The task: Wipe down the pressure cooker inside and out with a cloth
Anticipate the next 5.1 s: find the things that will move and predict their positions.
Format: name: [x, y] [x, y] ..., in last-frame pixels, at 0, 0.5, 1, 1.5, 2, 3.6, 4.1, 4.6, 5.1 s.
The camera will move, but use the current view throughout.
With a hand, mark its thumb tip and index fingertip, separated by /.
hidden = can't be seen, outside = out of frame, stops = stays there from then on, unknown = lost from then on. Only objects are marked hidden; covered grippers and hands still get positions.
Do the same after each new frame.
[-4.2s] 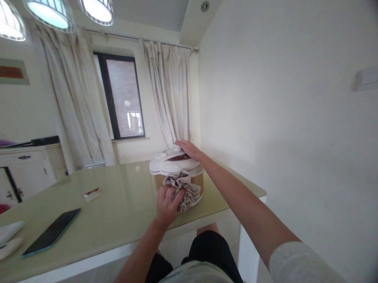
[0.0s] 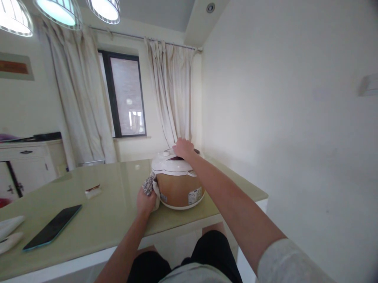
patterned cloth: [151, 189] [153, 186] [155, 177] [154, 169] [159, 150] [197, 156] [162, 148] [158, 168] [153, 190]
white pressure cooker lid: [178, 161] [181, 160] [183, 163] stops
left hand: [154, 187]/[153, 183] [155, 182]/[154, 179] [155, 178]/[152, 169] [156, 176]/[155, 170] [162, 152]/[161, 150] [193, 160]/[193, 150] [166, 148]/[166, 146] unknown
right hand: [173, 146]/[176, 142] [177, 147]/[178, 145] [176, 148]/[176, 145] [175, 148]/[176, 144] [178, 141]/[177, 145] [183, 133]/[180, 143] [187, 131]/[180, 143] [185, 132]/[180, 144] [184, 134]/[180, 144]

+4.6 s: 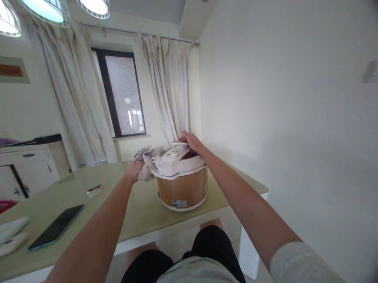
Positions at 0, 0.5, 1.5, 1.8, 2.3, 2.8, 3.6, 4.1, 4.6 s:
patterned cloth: [156, 166] [152, 189] [191, 171] [182, 171] [187, 174] [202, 165] [180, 185] [172, 177] [191, 161]
gold and white pressure cooker body: [182, 188] [182, 188] [182, 188] [182, 188] [177, 190] [182, 185] [183, 176] [184, 175] [179, 182]
white pressure cooker lid: [180, 160] [180, 160] [180, 160] [180, 160] [175, 156] [178, 156] [182, 154] [182, 152] [177, 153]
right hand: [181, 129]/[177, 141] [181, 130]/[178, 141] [181, 188]/[192, 155] [183, 175]/[184, 158] [189, 177]/[190, 163] [204, 164]/[204, 153] [180, 190]/[178, 182] [166, 186]/[164, 181] [188, 163]/[188, 157]

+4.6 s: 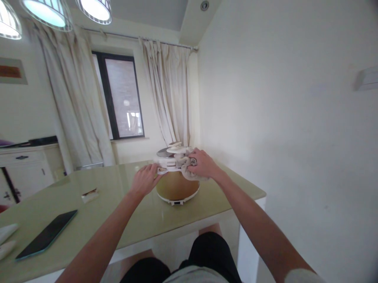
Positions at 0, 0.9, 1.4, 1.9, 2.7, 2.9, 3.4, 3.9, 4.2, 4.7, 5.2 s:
patterned cloth: [190, 165] [196, 160] [177, 148] [156, 153] [166, 151] [150, 157] [171, 194] [184, 191] [163, 191] [193, 184] [153, 196]
left hand: [163, 172]/[158, 169] [161, 173]/[159, 169] [164, 172]/[156, 171] [141, 152]/[154, 151] [150, 145]/[154, 145] [140, 146]/[145, 145] [170, 155]/[171, 152] [168, 158]/[171, 154] [167, 158]/[172, 155] [163, 155]/[170, 152] [146, 162]/[153, 157]
right hand: [187, 167]/[187, 161] [196, 162]/[197, 158] [175, 153]/[179, 148] [153, 156]/[154, 152] [150, 159]/[152, 154] [144, 159]/[144, 159] [169, 201]/[165, 197] [175, 199]/[178, 192] [145, 201]/[145, 197] [189, 184]/[196, 177] [145, 206]/[144, 202]

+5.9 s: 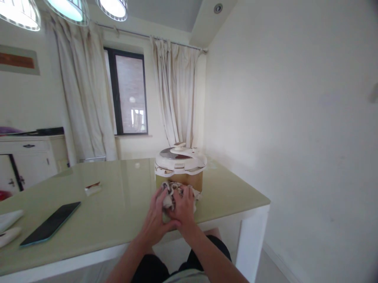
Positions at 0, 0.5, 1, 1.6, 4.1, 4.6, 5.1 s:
patterned cloth: [174, 197] [155, 194] [148, 171] [160, 182] [166, 187] [161, 184] [185, 207]
gold and white pressure cooker body: [180, 183] [180, 183] [180, 183] [180, 183] [173, 174] [165, 165] [165, 167]
white pressure cooker lid: [180, 159] [180, 159] [180, 158] [181, 158] hidden [196, 185] hidden
right hand: [166, 203]/[170, 193] [152, 209]/[152, 185] [177, 146]/[175, 141] [173, 147]/[178, 144] unknown

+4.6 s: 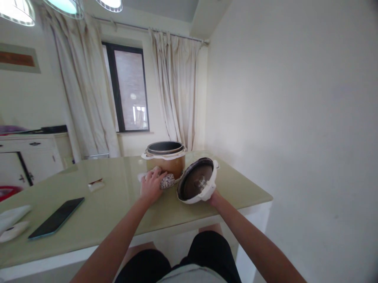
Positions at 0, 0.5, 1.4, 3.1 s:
patterned cloth: [162, 181] [186, 203] [194, 171] [176, 190]
white pressure cooker lid: [197, 181] hidden hidden [187, 188]
left hand: [158, 186]/[167, 172] [181, 208]/[190, 195] [198, 172]/[190, 161] [165, 180]/[167, 177]

